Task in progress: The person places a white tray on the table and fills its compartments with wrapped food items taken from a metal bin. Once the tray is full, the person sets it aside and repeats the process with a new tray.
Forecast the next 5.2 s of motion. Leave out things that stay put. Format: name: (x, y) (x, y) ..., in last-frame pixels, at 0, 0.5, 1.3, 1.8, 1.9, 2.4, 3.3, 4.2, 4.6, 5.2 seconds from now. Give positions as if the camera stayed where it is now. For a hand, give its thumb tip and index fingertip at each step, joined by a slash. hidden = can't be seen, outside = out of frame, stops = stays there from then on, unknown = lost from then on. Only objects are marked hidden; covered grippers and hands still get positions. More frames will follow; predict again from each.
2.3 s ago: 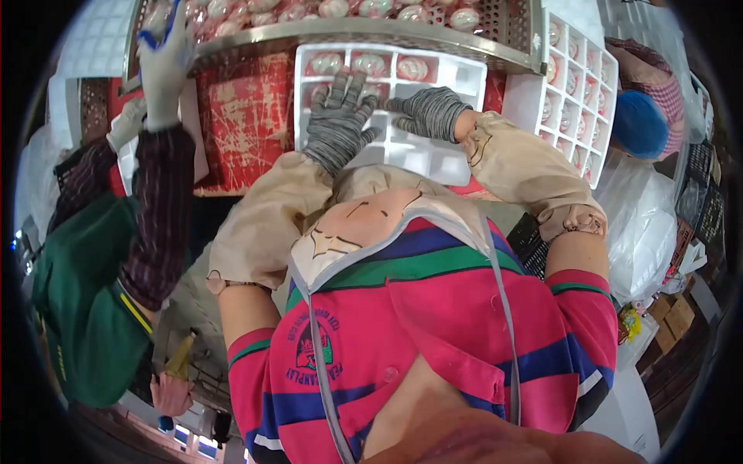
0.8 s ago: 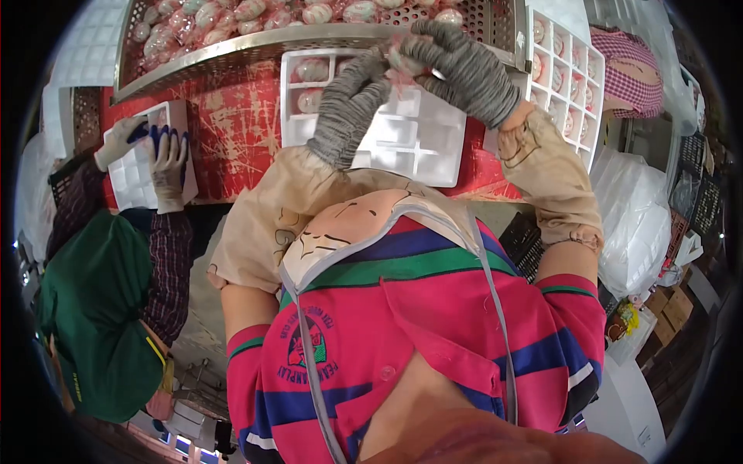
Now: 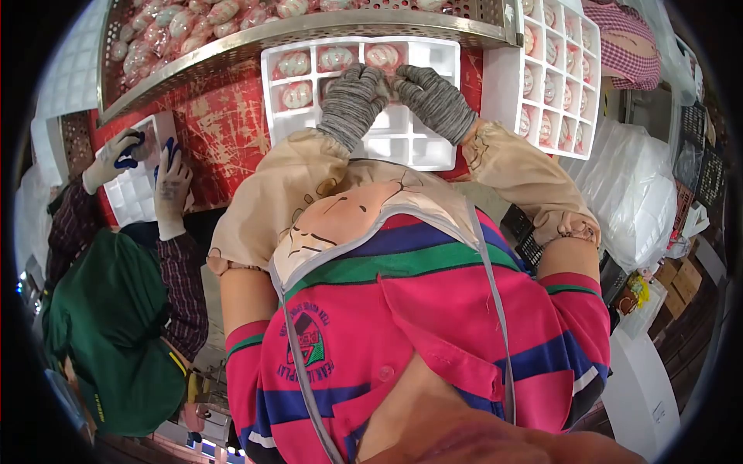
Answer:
egg in red-printed plastic wrap: hidden hidden hidden (398, 56) (400, 65) (442, 71) (433, 53) stops
egg in red-printed plastic wrap: hidden hidden hidden hidden hidden hidden hidden outside (397, 40) (410, 91)
left hand: (383, 100)/(377, 76) (373, 93)/(368, 86) (372, 93)/(371, 83) (397, 83)/(396, 47) (393, 74)/(390, 48) (424, 65)/(427, 53) (372, 73)/(369, 62) outside (403, 51)/(388, 16) (414, 107)/(403, 71)
right hand: (407, 97)/(395, 81) (399, 94)/(387, 87) outside (415, 49)/(401, 31) (411, 58)/(402, 43) (434, 85)/(447, 58) (443, 75)/(443, 54) (442, 72)/(441, 57) (437, 71)/(426, 51) (431, 105)/(429, 86)

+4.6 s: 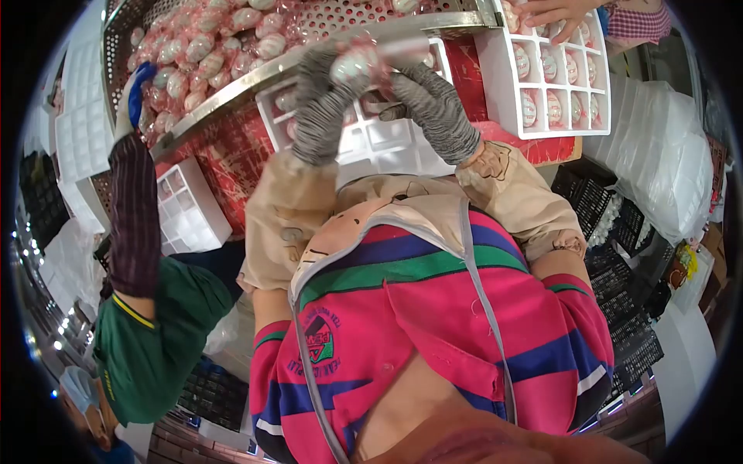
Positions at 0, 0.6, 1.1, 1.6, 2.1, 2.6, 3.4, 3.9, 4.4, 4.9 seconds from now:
egg in red-printed plastic wrap: (354, 67) (390, 107) (438, 94) (430, 92) (433, 91) hidden hidden hidden hidden hidden
left hand: (361, 77)/(338, 46) (394, 125)/(380, 88) (424, 102)/(433, 86) (427, 101)/(406, 95) (359, 124)/(352, 110) (424, 89)/(414, 89) (436, 95)/(425, 89) (421, 96)/(416, 89) (362, 79)/(354, 71) (281, 26)/(270, 25)
right hand: (401, 87)/(391, 66) (415, 117)/(410, 96) (450, 103)/(452, 87) (439, 117)/(439, 106) (453, 120)/(454, 109) (449, 117)/(449, 100) (441, 105)/(445, 98) (437, 105)/(440, 104) (429, 102)/(426, 99) (371, 78)/(376, 66)

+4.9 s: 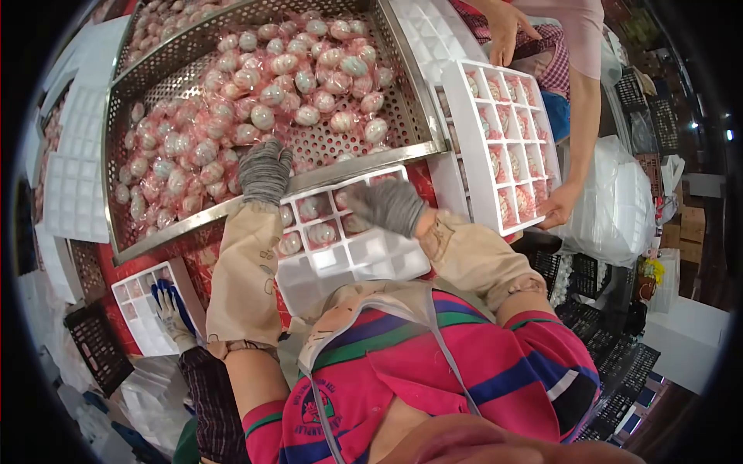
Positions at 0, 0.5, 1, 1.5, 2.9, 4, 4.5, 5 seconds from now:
egg in red-printed plastic wrap: hidden hidden (350, 69) (333, 65) (293, 283) (301, 277) hidden hidden
egg in red-printed plastic wrap: hidden hidden hidden hidden hidden hidden (277, 219) (310, 249)
left hand: (286, 151)/(276, 148) (287, 150)/(277, 149) (284, 150)/(272, 150) (281, 149)/(271, 149) (300, 291)/(282, 283) (296, 285)/(286, 278) (292, 276)/(243, 253) (329, 258)/(280, 248)
right hand: (361, 203)/(363, 193) (340, 80)/(347, 61) (345, 81)/(355, 57) (322, 75)/(347, 56) (310, 284)/(300, 270) (256, 179)/(250, 172) (280, 206)/(273, 204) (304, 257)/(312, 244)

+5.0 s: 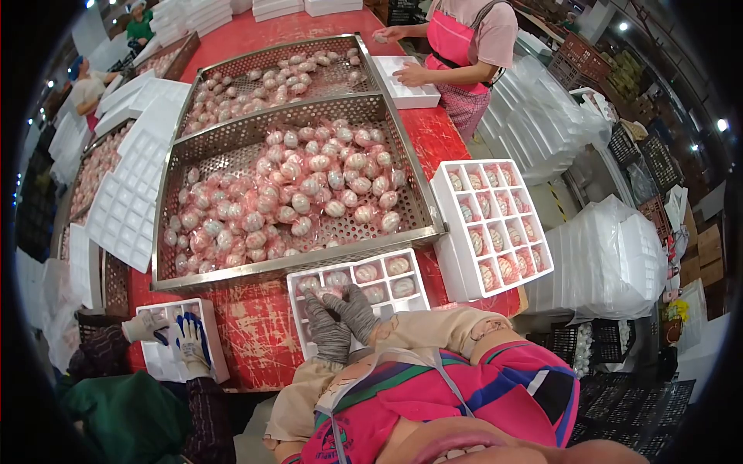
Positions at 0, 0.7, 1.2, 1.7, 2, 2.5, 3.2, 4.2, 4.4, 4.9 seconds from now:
egg in red-printed plastic wrap: (330, 297) (345, 317) (321, 322) (337, 319) (346, 322) (347, 329) (347, 337) (344, 329) stops
left hand: (344, 308)/(306, 293) (352, 331)/(337, 308) (327, 327)/(316, 316) (341, 327)/(335, 312) (349, 335)/(339, 314) (342, 333)/(334, 325) (334, 311)/(334, 299) (337, 334)/(335, 320) (337, 336)/(335, 318) (338, 343)/(329, 319)
right hand: (325, 298)/(333, 293) (344, 320)/(337, 302) (338, 313)/(335, 307) (352, 328)/(340, 302) (357, 332)/(347, 309) (346, 333)/(344, 322) (358, 321)/(351, 316) (352, 341)/(348, 324) (348, 341)/(349, 323) (351, 337)/(343, 319)

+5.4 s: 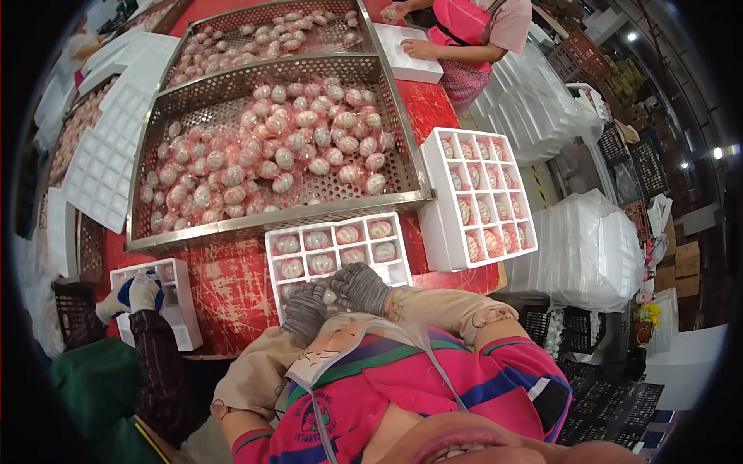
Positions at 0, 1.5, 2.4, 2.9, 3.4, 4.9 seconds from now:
egg in red-printed plastic wrap: (330, 297) (301, 285) (332, 287) (327, 294) (327, 296) hidden
left hand: (327, 304)/(324, 286) (314, 295)/(295, 279) (327, 297)/(322, 278) (327, 307)/(317, 283) (331, 306)/(323, 279) (337, 294)/(328, 273)
right hand: (342, 304)/(335, 283) (363, 285)/(361, 275) (346, 286)/(341, 278) (338, 304)/(327, 277) (332, 309)/(326, 284) (350, 275)/(346, 261)

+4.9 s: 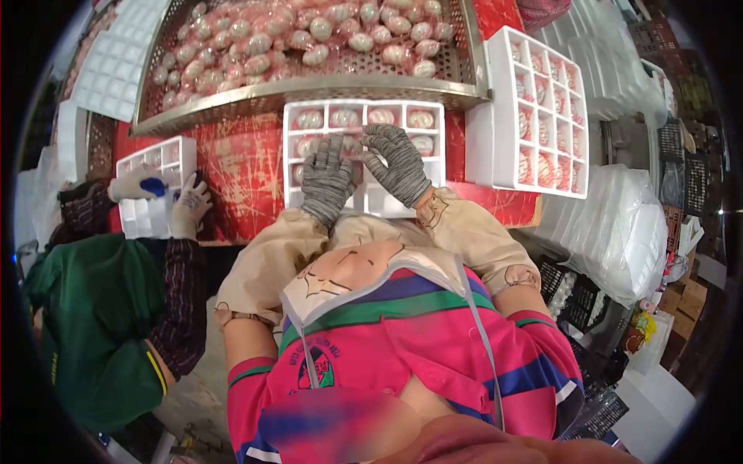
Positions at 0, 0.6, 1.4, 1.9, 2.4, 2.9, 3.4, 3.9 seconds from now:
egg in red-printed plastic wrap: hidden hidden (383, 109) (404, 171) (386, 172) stops
left hand: (351, 181)/(345, 154) (357, 176)/(361, 151) (379, 145)/(366, 110) (392, 184)/(392, 159) (381, 180)/(381, 162) (379, 173)/(373, 167) (378, 174)/(373, 163) (375, 185)/(374, 172)
right hand: (367, 157)/(365, 140) (381, 54)/(380, 52) (384, 123)/(393, 96) (402, 185)/(411, 160) (398, 180)/(401, 166) (391, 160)/(396, 158) (371, 41)/(378, 32) (412, 172)/(422, 151)

